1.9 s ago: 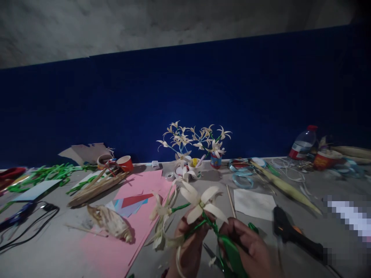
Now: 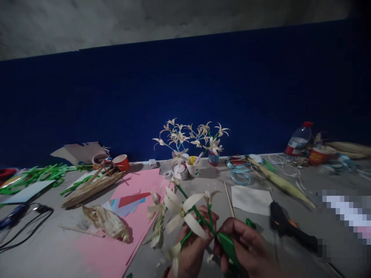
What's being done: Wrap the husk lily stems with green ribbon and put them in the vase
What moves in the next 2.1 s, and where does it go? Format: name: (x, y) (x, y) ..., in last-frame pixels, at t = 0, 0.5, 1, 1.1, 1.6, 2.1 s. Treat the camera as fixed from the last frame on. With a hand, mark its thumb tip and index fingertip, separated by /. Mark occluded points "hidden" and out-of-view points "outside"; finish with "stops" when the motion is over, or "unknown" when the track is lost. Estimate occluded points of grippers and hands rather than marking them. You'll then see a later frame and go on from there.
branched husk lily stem: (191, 212) (193, 210) (196, 212) (196, 212) (196, 214) (203, 212)
left hand: (210, 229)/(212, 220) (210, 228)/(212, 224) (213, 228)/(211, 224) (213, 229)/(211, 224) (212, 231)/(213, 228) (214, 231)/(210, 221)
right hand: (216, 231)/(223, 244) (216, 228)/(221, 238) (220, 231)/(221, 237) (217, 229)/(221, 237) (221, 228)/(221, 240) (232, 232)/(227, 226)

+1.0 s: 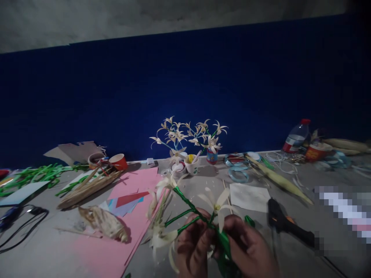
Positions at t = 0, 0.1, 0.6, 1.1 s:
branched husk lily stem: (194, 211) (195, 211) (195, 213) (202, 211)
right hand: (219, 230)/(220, 236) (216, 229)/(220, 236) (220, 227)/(220, 239) (231, 230)/(226, 224)

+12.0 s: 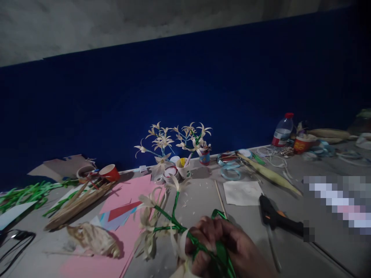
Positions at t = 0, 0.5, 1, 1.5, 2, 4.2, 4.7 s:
branched husk lily stem: (177, 226) (183, 221) (186, 217) (190, 218) (192, 213) (162, 205) (143, 210)
green satin ribbon: (223, 256) (227, 256) (228, 246) (228, 249) (225, 244) hidden hidden
right hand: (207, 248)/(217, 245) (209, 234)/(208, 232) (232, 225)/(228, 222) (222, 238)/(224, 245) (226, 237)/(222, 238) unknown

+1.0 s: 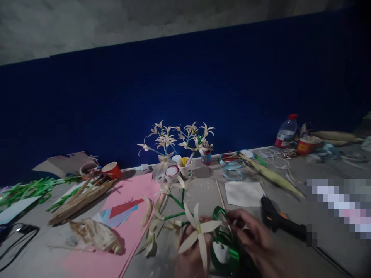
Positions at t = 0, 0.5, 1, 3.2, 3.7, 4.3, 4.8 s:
branched husk lily stem: (187, 216) (191, 217) (193, 212) (164, 204) (144, 208) (175, 211) (193, 220)
green satin ribbon: (229, 246) (229, 249) (226, 244) hidden hidden (216, 233) (219, 253)
left hand: (212, 240)/(211, 227) (209, 234)/(213, 224) (211, 229)/(209, 225) (183, 221)/(175, 221) (164, 220)/(160, 218) (194, 226)/(189, 223) (209, 234)/(204, 230)
right hand: (233, 225)/(229, 222) (223, 238)/(225, 245) (226, 237)/(223, 238) unknown

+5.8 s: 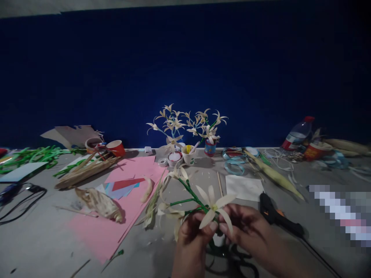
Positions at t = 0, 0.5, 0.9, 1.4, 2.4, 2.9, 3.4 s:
branched husk lily stem: (199, 203) (202, 202) (203, 202) (203, 202) (198, 205) (193, 205) (190, 207)
green satin ribbon: (219, 233) (219, 229) (217, 230) (217, 234) (220, 234) (220, 227) (218, 224)
left hand: (215, 224)/(212, 226) (215, 226)/(212, 218) (209, 220)/(215, 227) (212, 225)/(211, 223) (213, 224)/(210, 218) (212, 223)/(210, 222) (213, 224)/(212, 235)
right hand: (219, 225)/(223, 231) (220, 227)/(228, 232) (223, 227)/(225, 230) (225, 228)/(224, 229) (226, 227)/(218, 229) (228, 229)/(216, 230) (220, 223)/(226, 240)

